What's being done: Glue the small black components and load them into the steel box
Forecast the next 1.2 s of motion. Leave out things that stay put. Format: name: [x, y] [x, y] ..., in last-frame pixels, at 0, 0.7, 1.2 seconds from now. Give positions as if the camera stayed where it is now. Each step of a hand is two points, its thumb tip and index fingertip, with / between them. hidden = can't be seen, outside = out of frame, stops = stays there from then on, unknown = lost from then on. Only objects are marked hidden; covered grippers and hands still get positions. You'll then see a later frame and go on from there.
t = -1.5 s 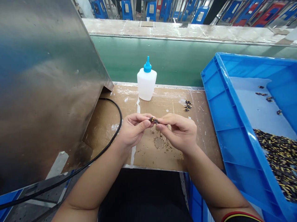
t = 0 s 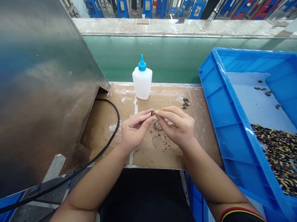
small black and yellow component: [153, 113] [149, 118] [147, 119]
right hand: [159, 116]/[154, 116] [154, 122]/[151, 125] [151, 123]/[149, 126]

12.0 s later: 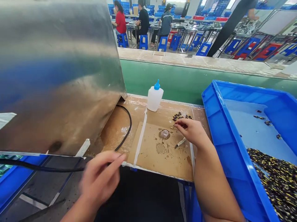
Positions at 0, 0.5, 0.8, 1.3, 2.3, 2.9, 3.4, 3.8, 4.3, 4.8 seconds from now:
small black and yellow component: [174, 126] [172, 128] [171, 131] [171, 131] [172, 126] [166, 120] [170, 120] [172, 127] [167, 130] [167, 131]
small dark plastic shell piece: hidden hidden hidden hidden [158, 117] [164, 123] [162, 120] [158, 116] stops
left hand: [128, 153]/[136, 143] [141, 138]/[142, 140] [144, 138]/[144, 140] [151, 138]/[150, 142] [160, 115]/[154, 121] [164, 122]/[163, 125] [163, 121]/[161, 120] [160, 119]/[157, 117] [160, 118]/[157, 117] [159, 117]/[157, 117]
right hand: [176, 125]/[174, 125] [174, 129]/[173, 130] [173, 131]/[172, 132] [173, 132]/[173, 133] [174, 126]/[174, 127] [167, 122]/[167, 121] [172, 121]/[171, 121] [174, 129]/[172, 129] [171, 131]/[167, 131] [171, 131]/[167, 131]

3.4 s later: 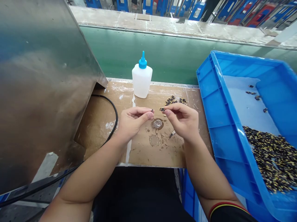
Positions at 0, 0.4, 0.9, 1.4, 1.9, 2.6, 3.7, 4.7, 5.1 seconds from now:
small black and yellow component: [162, 110] [166, 117] [159, 122] [160, 122] [162, 120] [157, 116] [153, 115] [154, 113] [154, 112]
small dark plastic shell piece: [152, 111] [148, 107] [146, 107] [146, 107] [147, 108] [146, 110] [149, 112] [152, 112] [152, 111]
left hand: [154, 113]/[151, 112] [150, 111]/[147, 108] [149, 109]/[146, 108] [149, 108]/[146, 108] [147, 108]/[145, 110] [147, 108]/[144, 113] [150, 112]/[146, 116] [152, 116]/[153, 115] [152, 116]/[154, 115]
right hand: [165, 112]/[164, 111] [168, 119]/[166, 120] [164, 122]/[160, 123] [164, 121]/[160, 123] [165, 121]/[162, 122] [158, 119]/[160, 119] [154, 120]/[154, 119] [155, 116]/[156, 117] [155, 116]/[156, 117]

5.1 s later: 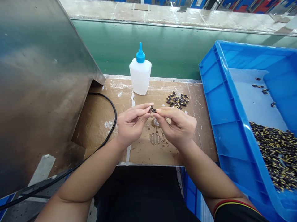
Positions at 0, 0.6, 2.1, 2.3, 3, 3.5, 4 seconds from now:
small black and yellow component: [154, 110] [153, 111] [151, 117] [151, 118] [153, 117] [155, 115] [156, 111]
small dark plastic shell piece: [151, 109] [150, 110] [149, 115] [149, 115] [151, 114] [152, 113] [152, 110]
right hand: [155, 114]/[156, 115] [155, 115]/[153, 117] [155, 127]/[150, 126] [154, 126]/[150, 126] [157, 125]/[153, 123] [156, 119]/[156, 118] [157, 114]/[158, 111]

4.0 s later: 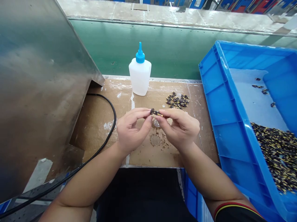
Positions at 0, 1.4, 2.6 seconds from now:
small black and yellow component: [156, 113] [179, 122] [180, 120]
small dark plastic shell piece: [152, 112] [132, 111] [132, 111]
left hand: [151, 117]/[153, 114] [142, 107]/[142, 107] [142, 106]/[141, 105]
right hand: [157, 116]/[159, 113] [182, 122]/[180, 117] [184, 125]/[180, 116]

